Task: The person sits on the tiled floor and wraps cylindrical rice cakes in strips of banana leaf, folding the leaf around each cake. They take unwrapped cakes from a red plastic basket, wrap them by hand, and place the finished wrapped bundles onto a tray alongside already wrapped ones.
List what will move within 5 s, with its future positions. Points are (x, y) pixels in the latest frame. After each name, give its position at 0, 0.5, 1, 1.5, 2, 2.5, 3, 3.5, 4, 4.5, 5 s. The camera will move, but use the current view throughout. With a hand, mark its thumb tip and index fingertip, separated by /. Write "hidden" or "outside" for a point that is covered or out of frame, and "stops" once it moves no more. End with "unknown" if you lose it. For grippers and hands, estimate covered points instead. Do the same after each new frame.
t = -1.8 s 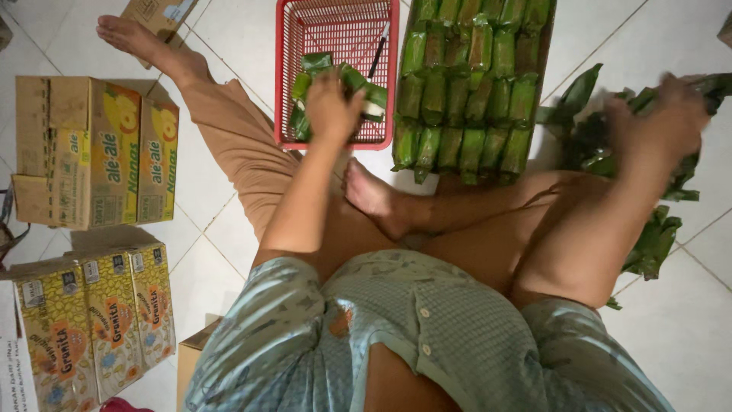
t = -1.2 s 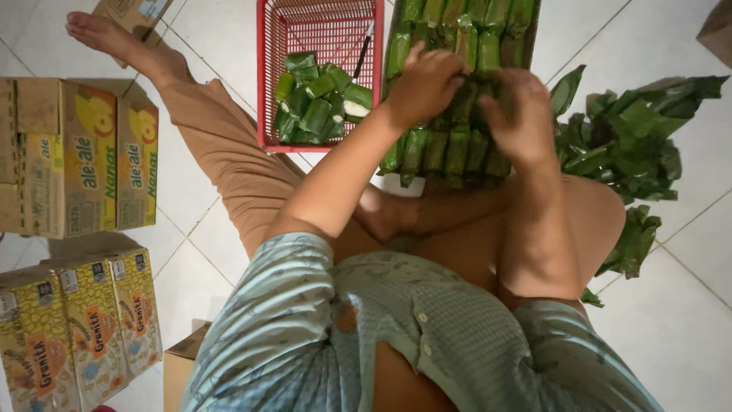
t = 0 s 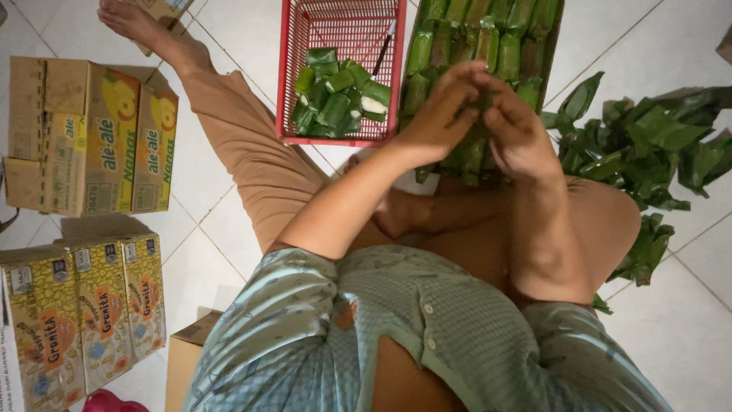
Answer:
leaf-wrapped rice cake: (480, 101) (437, 88) (452, 98) (458, 107) (456, 92) (467, 116) (442, 133) (358, 78) (372, 27) stops
leaf-wrapped rice cake: hidden hidden hidden hidden hidden hidden hidden hidden (462, 97) (439, 92) (449, 94)
banana leaf strip: hidden hidden hidden hidden hidden (475, 108) (559, 95) hidden hidden hidden hidden
banana leaf strip: (485, 97) (501, 93) (464, 90) (481, 101) hidden hidden hidden hidden hidden hidden hidden
left hand: (471, 113)/(478, 90) (419, 70)/(426, 60) (423, 74)/(446, 75) (440, 92)/(454, 89) (448, 113)/(454, 78) (461, 114)/(467, 113) (443, 109)/(451, 101) (361, 52)/(356, 49) (354, 33)/(354, 32) (409, 100)/(399, 83) (449, 106)/(449, 97)
right hand: (490, 116)/(476, 89) (578, 78)/(565, 81) (474, 102)/(476, 106) (514, 91)/(510, 100) (565, 111)/(607, 84) (483, 108)/(488, 99) (622, 86)/(640, 78) (546, 107)/(567, 81) (432, 115)/(453, 103) (435, 110)/(457, 93) (462, 118)/(468, 96)

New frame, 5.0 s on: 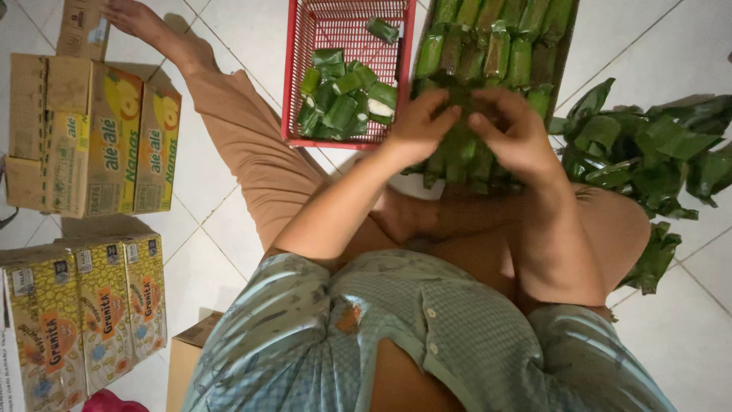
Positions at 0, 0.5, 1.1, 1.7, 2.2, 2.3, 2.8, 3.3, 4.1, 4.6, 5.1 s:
leaf-wrapped rice cake: (460, 101) (462, 128) (454, 128) (430, 105) (466, 129) (464, 127) (444, 115) (440, 126) (457, 122) (479, 110) (492, 106)
banana leaf strip: hidden hidden (454, 125) (475, 102) (482, 120) (483, 117) (670, 93) hidden hidden hidden hidden
banana leaf strip: hidden hidden hidden hidden hidden hidden hidden hidden (452, 126) (446, 124) (369, 117)
left hand: (460, 112)/(459, 103) (466, 149)/(458, 130) (443, 148)/(443, 131) (393, 94)/(399, 88) (467, 153)/(456, 109) (472, 149)/(465, 110) (430, 97)/(443, 79) (425, 93)/(442, 77) (445, 125)/(447, 83) (437, 133)/(441, 83) (395, 86)/(416, 84)
right hand: (473, 125)/(479, 103) (475, 124)/(475, 120) (442, 155)/(453, 130) (541, 88)/(526, 87) (491, 104)/(499, 102) (493, 103)/(501, 103) (635, 108)/(657, 96) (447, 139)/(460, 99) (447, 155)/(472, 97) (506, 98)/(489, 86) (526, 82)/(486, 77)

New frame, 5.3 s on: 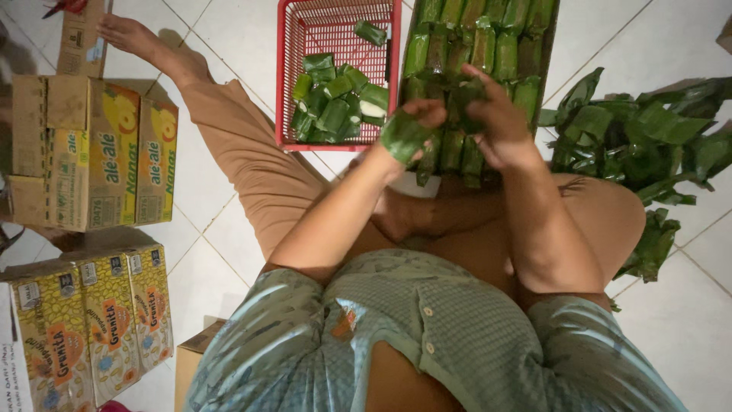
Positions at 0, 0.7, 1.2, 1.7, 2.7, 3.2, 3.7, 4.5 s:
cardboard tray of wrapped bundles: (475, 80) (475, 80) (475, 80) (475, 80) (475, 80) (475, 80) (475, 84) (527, 27)
leaf-wrapped rice cake: (463, 103) (469, 107) (453, 116) (452, 109) (337, 37) (361, 15) (402, 70) (402, 70)
banana leaf strip: (406, 135) (403, 140) (391, 143) (397, 140) hidden hidden hidden hidden
left hand: (437, 118)/(437, 106) (436, 123)/(439, 103) (428, 102)/(435, 116) (428, 100)/(438, 105) (347, 29)/(339, 31) (370, 26)/(355, 19) (375, 150)/(424, 155) (355, 99)/(343, 84)
right hand: (473, 106)/(463, 68) (490, 94)/(473, 76) (459, 126)/(464, 105) (457, 124)/(461, 95) (659, 133)/(668, 98) (675, 96)/(691, 89) (543, 112)/(547, 118) (400, 154)/(398, 144)

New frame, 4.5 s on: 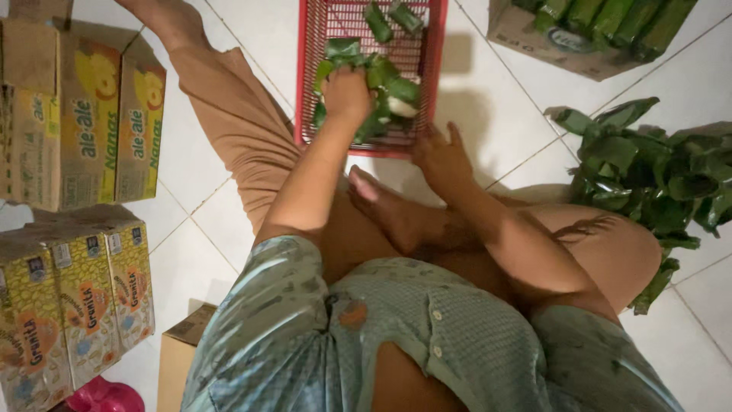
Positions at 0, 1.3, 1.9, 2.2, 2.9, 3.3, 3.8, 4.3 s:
red plastic basket: (369, 69) (429, 106) stops
leaf-wrapped rice cake: (347, 78) (461, 154) (457, 158) (449, 164) (437, 168) (456, 168) (490, 189) (461, 162)
banana leaf strip: hidden hidden (458, 153) (451, 160) (575, 155) hidden hidden hidden
left hand: (375, 93)/(363, 74) (464, 179)/(461, 126) (448, 165)/(450, 130) (441, 162)/(453, 139) (434, 133)/(471, 138) (438, 145)/(469, 140) (470, 190)/(493, 136) (449, 145)/(465, 128)
right hand: (417, 161)/(416, 149) (465, 147)/(462, 119) (466, 162)/(480, 138) (464, 175)/(469, 160) (634, 211)/(635, 203) (582, 166)/(609, 136) (483, 200)/(501, 171) (492, 187)/(500, 170)

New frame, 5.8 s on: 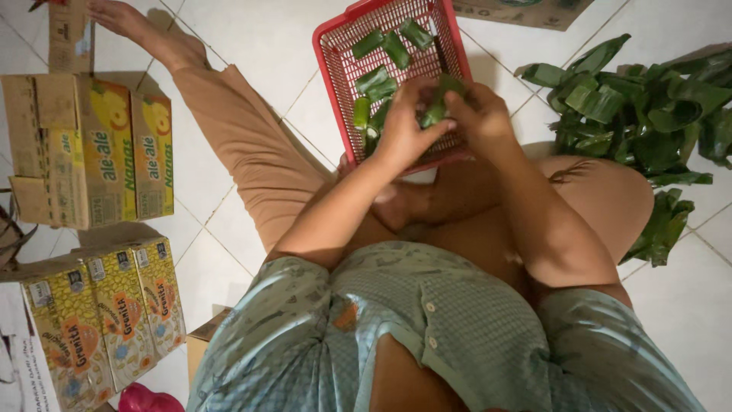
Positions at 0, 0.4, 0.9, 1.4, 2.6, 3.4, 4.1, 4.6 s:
leaf-wrapped rice cake: (436, 106) (423, 104) (404, 94) (381, 53) stops
leaf-wrapped rice cake: hidden hidden hidden (418, 110) (443, 102) (456, 112) (457, 108) (440, 113)
banana leaf strip: (448, 92) (460, 97) (619, 105) hidden hidden hidden hidden hidden
banana leaf strip: hidden hidden hidden hidden (441, 96) (434, 109) (373, 99) (436, 166)
left hand: (449, 125)/(434, 85) (427, 112)/(427, 92) (416, 106)/(411, 91) (430, 120)/(432, 83) (433, 111)/(436, 89) (418, 102)/(425, 95) (312, 77)/(337, 65) (421, 95)/(437, 91)
right hand: (451, 98)/(451, 88) (469, 98)/(465, 93) (682, 91)/(693, 70) (595, 84)/(622, 55) (455, 115)/(457, 91) (479, 73)/(442, 83) (491, 66)/(448, 68) (442, 144)/(431, 92)

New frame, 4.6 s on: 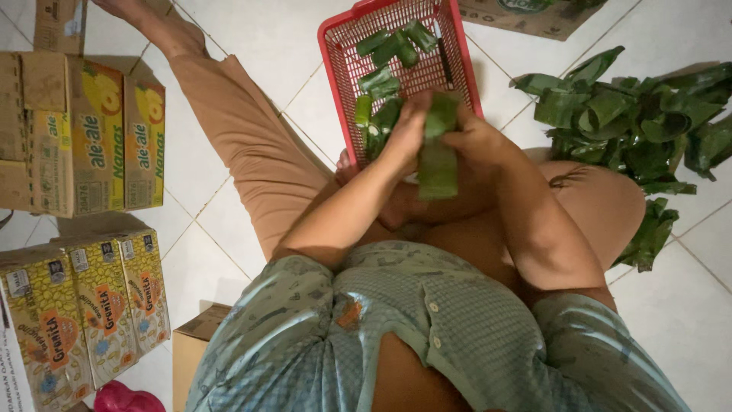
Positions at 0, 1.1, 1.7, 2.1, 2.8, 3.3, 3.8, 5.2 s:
leaf-wrapped rice cake: (441, 114) (362, 64) stops
leaf-wrapped rice cake: hidden hidden (434, 127) (434, 110) (438, 118) (434, 119) (438, 121) (386, 84)
banana leaf strip: (438, 166) (662, 174) stops
left hand: (425, 95)/(440, 92) (401, 115)/(391, 92) (428, 112)/(433, 97) (434, 120)/(441, 100) (425, 114)/(434, 97) (429, 111)/(445, 100) (412, 100)/(438, 98) (392, 73)/(391, 66)
right hand: (445, 144)/(435, 92) (636, 86)/(686, 49) (438, 124)/(438, 103) (435, 135)/(446, 87) (444, 125)/(450, 110) (452, 117)/(451, 118) (461, 112)/(458, 115) (514, 104)/(532, 73)

